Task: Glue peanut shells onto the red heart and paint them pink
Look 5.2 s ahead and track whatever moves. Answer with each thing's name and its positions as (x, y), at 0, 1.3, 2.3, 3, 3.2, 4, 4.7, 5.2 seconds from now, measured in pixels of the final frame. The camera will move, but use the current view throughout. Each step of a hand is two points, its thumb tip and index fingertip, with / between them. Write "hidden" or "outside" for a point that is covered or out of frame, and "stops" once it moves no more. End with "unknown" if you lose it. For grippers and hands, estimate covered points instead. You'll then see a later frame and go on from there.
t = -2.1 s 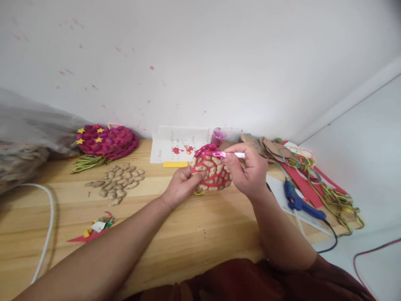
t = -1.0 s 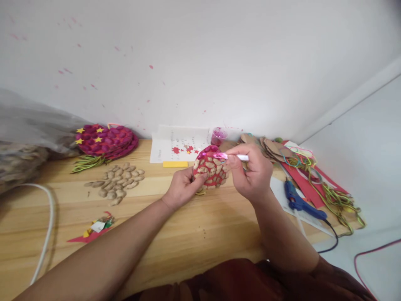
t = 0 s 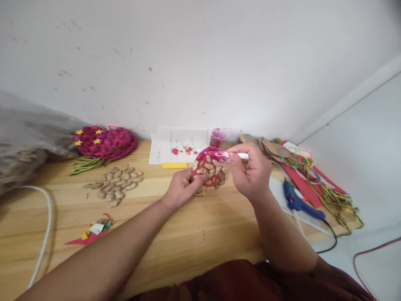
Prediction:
red heart covered with peanut shells: (210, 168) (210, 167) (206, 164) (203, 161) (202, 159) (207, 162) stops
white paintbrush with pink stains: (229, 155) (227, 153) (220, 159) (238, 144) (235, 136) (226, 129) (225, 129) (235, 141)
left hand: (209, 176)/(204, 183) (208, 173)/(207, 178) (205, 171)/(205, 174) (202, 168)/(199, 175) (200, 166)/(195, 175) (205, 171)/(200, 177) (208, 172)/(205, 178) (205, 171)/(203, 176)
right hand: (231, 156)/(228, 154) (230, 154)/(227, 153) (223, 160)/(220, 159) (243, 142)/(240, 143) (241, 133)/(240, 135) (224, 125)/(226, 127) (225, 125)/(227, 129) (241, 133)/(241, 137)

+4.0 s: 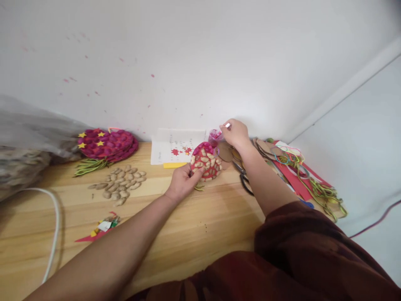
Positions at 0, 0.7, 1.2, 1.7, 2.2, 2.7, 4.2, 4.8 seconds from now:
white paintbrush with pink stains: (223, 130) (222, 130) (232, 141) (221, 149) (226, 153) (218, 159) (221, 158) (222, 157)
right hand: (221, 126)/(222, 128) (222, 126)/(224, 130) (237, 133)/(237, 137) (229, 149)/(227, 153) (231, 150)/(231, 150) (219, 160)/(218, 158) (223, 158)/(221, 157) (224, 157)/(223, 157)

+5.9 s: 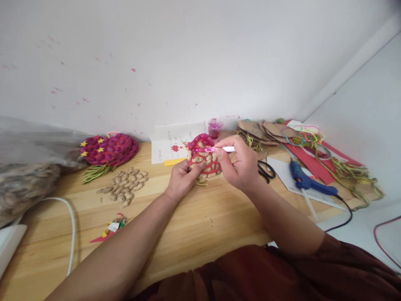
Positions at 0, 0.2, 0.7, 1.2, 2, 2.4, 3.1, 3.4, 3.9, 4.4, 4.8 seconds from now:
left hand: (206, 163)/(204, 167) (206, 163)/(204, 168) (207, 163)/(202, 172) (205, 162)/(203, 167) (204, 161)/(203, 167) (204, 161)/(204, 166) (202, 162)/(201, 168) (203, 161)/(194, 174) (204, 162)/(195, 173) (206, 163)/(196, 175) (205, 163)/(201, 171)

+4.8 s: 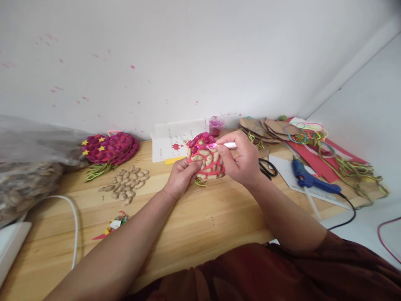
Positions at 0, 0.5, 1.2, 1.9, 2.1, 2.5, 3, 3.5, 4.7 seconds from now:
right hand: (220, 146)/(218, 146) (220, 147)/(218, 146) (219, 145)/(219, 145) (220, 146)/(220, 146) (226, 142)/(225, 141) stops

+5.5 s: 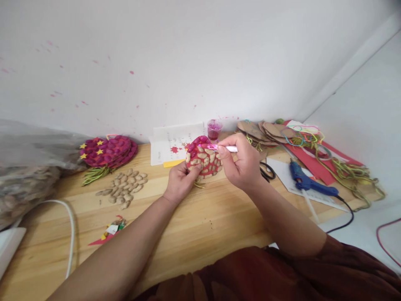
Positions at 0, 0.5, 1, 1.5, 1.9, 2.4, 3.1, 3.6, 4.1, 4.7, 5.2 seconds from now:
white paintbrush with pink stains: (220, 148) (221, 149) (219, 149) (216, 151) (215, 152) (221, 149) (221, 147) (220, 147) (233, 115) (220, 121) (222, 118)
right hand: (220, 148)/(220, 149) (220, 149)/(220, 150) (219, 150)/(218, 151) (216, 152)/(215, 154) (217, 153)/(215, 155) (221, 149)/(219, 151) (221, 148)/(219, 148) (221, 148)/(220, 149) (236, 110)/(237, 113) (214, 121)/(218, 124) (221, 117)/(221, 117)

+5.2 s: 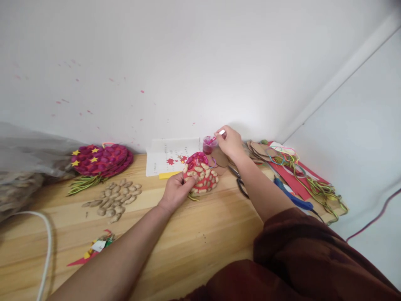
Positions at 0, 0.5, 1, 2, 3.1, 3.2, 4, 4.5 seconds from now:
white paintbrush with pink stains: (217, 135) (228, 144) (227, 155) (227, 156) (227, 157) (226, 157) (224, 161) (224, 160)
right hand: (216, 134)/(216, 135) (232, 137)/(229, 141) (230, 150)/(226, 153) (229, 152)/(225, 156) (230, 154)/(224, 157) (230, 154)/(224, 156) (224, 158)/(221, 160) (224, 158)/(221, 159)

